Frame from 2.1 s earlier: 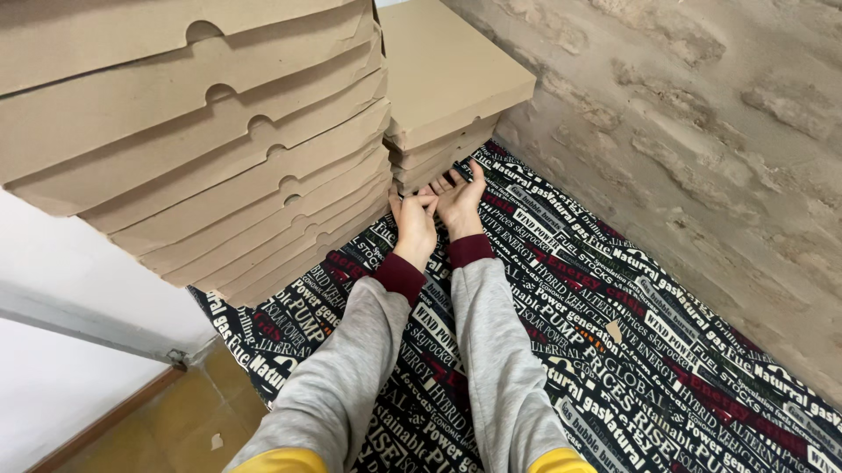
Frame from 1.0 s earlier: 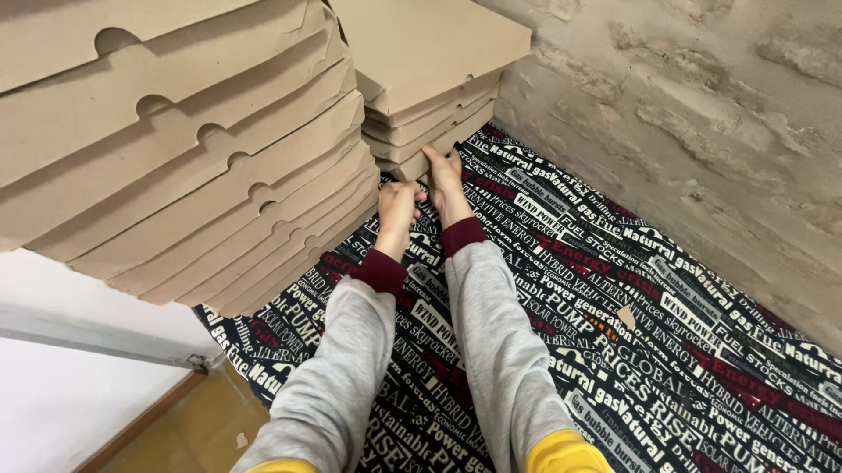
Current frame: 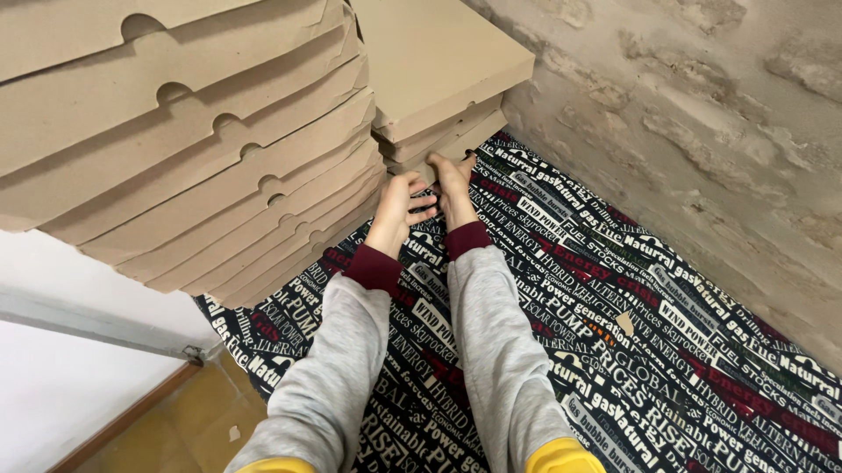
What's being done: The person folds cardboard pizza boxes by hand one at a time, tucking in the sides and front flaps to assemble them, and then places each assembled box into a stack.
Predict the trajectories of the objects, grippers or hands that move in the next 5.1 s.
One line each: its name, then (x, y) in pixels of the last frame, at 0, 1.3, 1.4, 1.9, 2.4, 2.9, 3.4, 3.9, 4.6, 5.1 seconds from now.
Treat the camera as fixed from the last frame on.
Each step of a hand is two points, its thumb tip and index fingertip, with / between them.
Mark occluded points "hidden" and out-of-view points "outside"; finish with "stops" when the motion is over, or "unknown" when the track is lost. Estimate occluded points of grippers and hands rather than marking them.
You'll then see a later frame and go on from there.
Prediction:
brown cardboard pizza box lid with round hole: (460, 142) (475, 166) (475, 166) (472, 152) (522, 193) (593, 261) (592, 284) (632, 333) (653, 329) (669, 360)
left hand: (418, 174)/(414, 178) (423, 167)/(412, 158) (423, 164)/(412, 151) (429, 157)/(417, 145) (438, 154)/(426, 144) (522, 221)/(498, 206) (519, 261)/(504, 227) (527, 336)/(534, 271) (519, 301)/(528, 254) (527, 302)/(517, 235)
right hand: (425, 155)/(469, 153) (521, 216)/(528, 209) (500, 204)/(506, 203) (445, 171)/(465, 183) (540, 240)/(562, 237) (637, 336)/(657, 333) (627, 355)/(632, 339) (663, 419)/(693, 398) (651, 421)/(658, 385) (695, 428)/(679, 401)

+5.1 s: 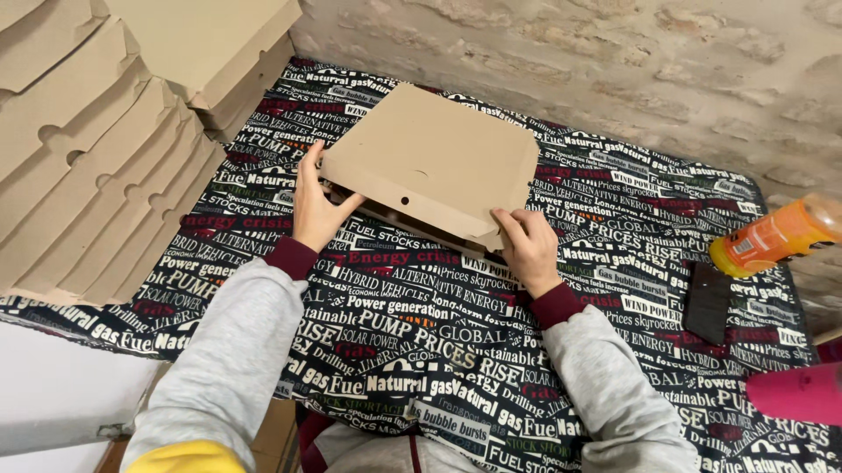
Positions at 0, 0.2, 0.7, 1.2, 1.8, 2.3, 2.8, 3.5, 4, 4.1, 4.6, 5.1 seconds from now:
brown cardboard pizza box lid with round hole: (434, 158) (434, 157) (554, 110) (411, 142) (356, 110) stops
brown cardboard pizza box base: (421, 229) (421, 229) (430, 183) (390, 204) hidden hidden hidden hidden hidden hidden hidden hidden
left hand: (360, 195)/(320, 141) (365, 199)/(325, 174) (387, 233)/(386, 230) (354, 206)/(351, 205) (354, 202)/(346, 193) (353, 43)/(335, 56) outside (438, 270)/(437, 269) (428, 275)/(427, 265) (433, 277)/(432, 263) (355, 204)/(420, 197) (441, 272)/(445, 270)
right hand: (514, 222)/(496, 209) (522, 209)/(509, 198) (655, 178)/(654, 173) (497, 204)/(487, 186) (440, 243)/(433, 214) (635, 166)/(642, 127) outside/(838, 59) (476, 296)/(484, 297) (481, 294)/(487, 295) (491, 283)/(496, 284) (627, 272)/(564, 230) (501, 288)/(498, 276)

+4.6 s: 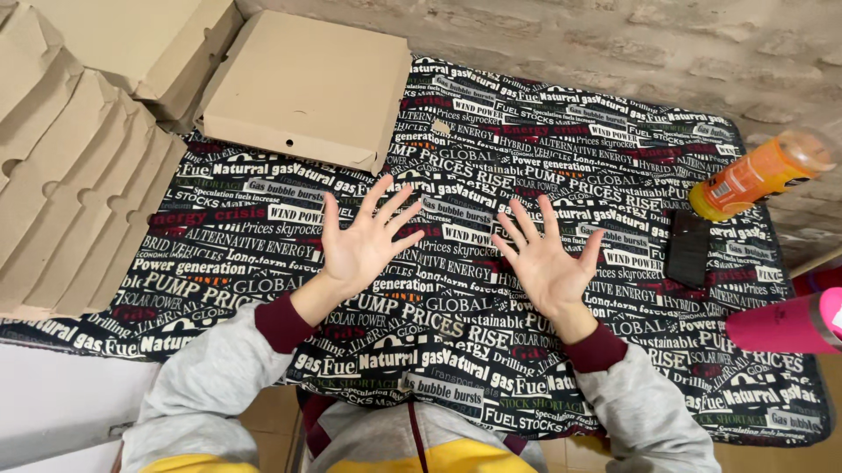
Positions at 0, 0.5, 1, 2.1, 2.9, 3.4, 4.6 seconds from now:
brown cardboard pizza box lid with round hole: (311, 88) (311, 88) (311, 88) (296, 56) (445, 114) (494, 131) (384, 157)
left hand: (324, 189)/(393, 174) (423, 248)/(427, 246) (378, 196)/(383, 180) (267, 79)/(272, 65) (348, 161)/(340, 147) (344, 153)/(332, 134) (538, 149)/(542, 139)
right hand: (608, 231)/(544, 194) (486, 257)/(482, 246) (476, 264)/(470, 261) (476, 266)/(468, 265) (515, 251)/(521, 213) (570, 217)/(565, 216) (548, 151)/(542, 135)

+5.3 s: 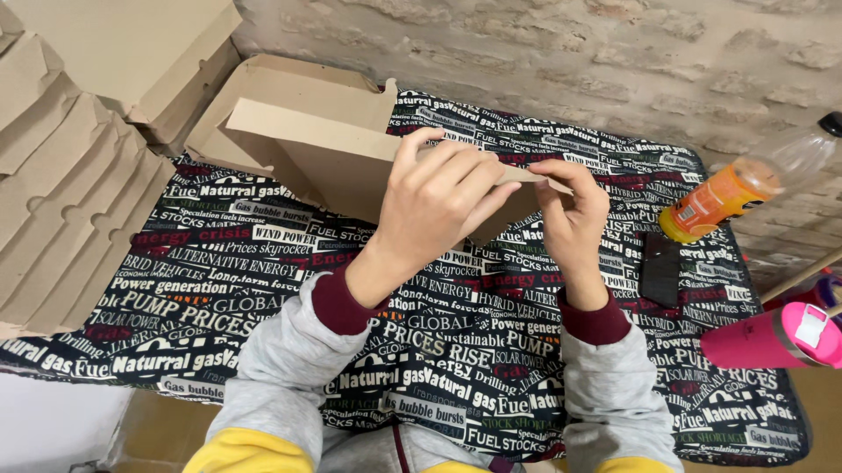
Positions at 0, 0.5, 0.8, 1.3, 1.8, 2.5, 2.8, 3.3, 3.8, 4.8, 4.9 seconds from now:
brown cardboard pizza box lid with round hole: (368, 173) (444, 173) (421, 152) (419, 138) (480, 164) (492, 161) (489, 162) (496, 153) (501, 151) (495, 167) (495, 169)
left hand: (511, 176)/(500, 171) (415, 115)/(398, 91) (306, 54)/(281, 62) (323, 143)/(323, 118) (396, 194)/(414, 163) (405, 195)/(415, 171) (402, 198)/(410, 175) (435, 196)/(435, 193) (440, 184)/(442, 186) (426, 219)/(427, 213) (430, 235)/(430, 222)
right hand: (545, 174)/(536, 168) (567, 163)/(569, 162) (545, 162)/(545, 167) (506, 205)/(502, 196) (551, 217)/(565, 196) (514, 223)/(527, 199) (499, 238)/(523, 201) (517, 216)/(518, 211) (548, 218)/(551, 213) (541, 238)/(550, 205) (528, 245)/(548, 212)

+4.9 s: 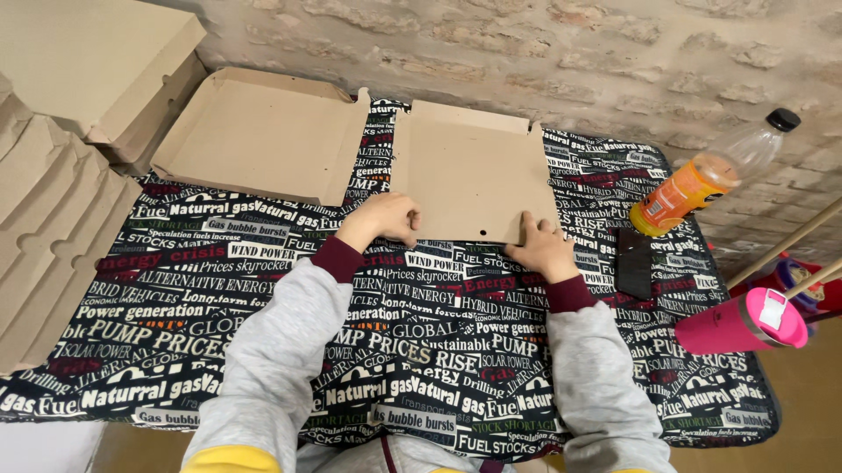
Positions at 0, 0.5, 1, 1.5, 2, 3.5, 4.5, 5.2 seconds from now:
brown cardboard pizza box lid with round hole: (471, 173) (464, 178) (450, 186) (479, 161) stops
brown cardboard pizza box base: (266, 137) (245, 137) (222, 140) (234, 122) (286, 134) (259, 179) (236, 187) (342, 167)
left hand: (411, 241)/(410, 228) (309, 179)/(321, 167) (338, 176)/(343, 165) (372, 113)/(372, 99) (263, 58)/(234, 58) (468, 183)/(466, 164) (403, 151)/(422, 132) (230, 79)/(167, 16)
right hand: (508, 246)/(525, 212) (477, 233)/(500, 198) (455, 239)/(459, 208) (381, 233)/(395, 188) (415, 194)/(437, 167) (470, 167)/(467, 146) (446, 177)/(457, 143) (538, 149)/(556, 137)

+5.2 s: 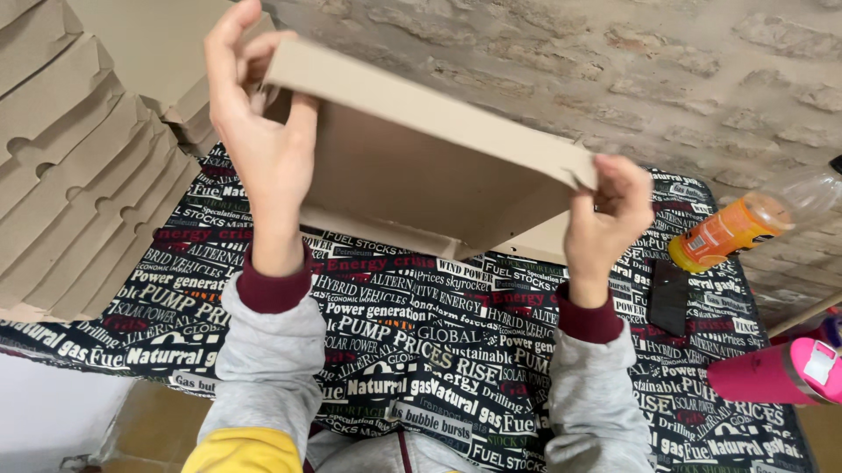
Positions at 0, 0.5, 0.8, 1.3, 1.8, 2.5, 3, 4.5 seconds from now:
brown cardboard pizza box base: (421, 164) (368, 187) (371, 188) (372, 182) (372, 186) (381, 151) (406, 181) (509, 186)
left hand: (301, 77)/(258, 17) (471, 175)/(497, 159) (497, 186)/(509, 167) (507, 193)/(506, 181) (494, 183)/(501, 176) (338, 64)/(293, 31) (326, 165)/(323, 151) (435, 200)/(438, 186)
right hand: (581, 171)/(601, 161) (522, 194)/(525, 168) (522, 186)/(534, 172) (546, 186)/(543, 174) (549, 200)/(553, 172) (461, 233)/(473, 232) (479, 213)/(476, 200) (578, 225)/(584, 215)

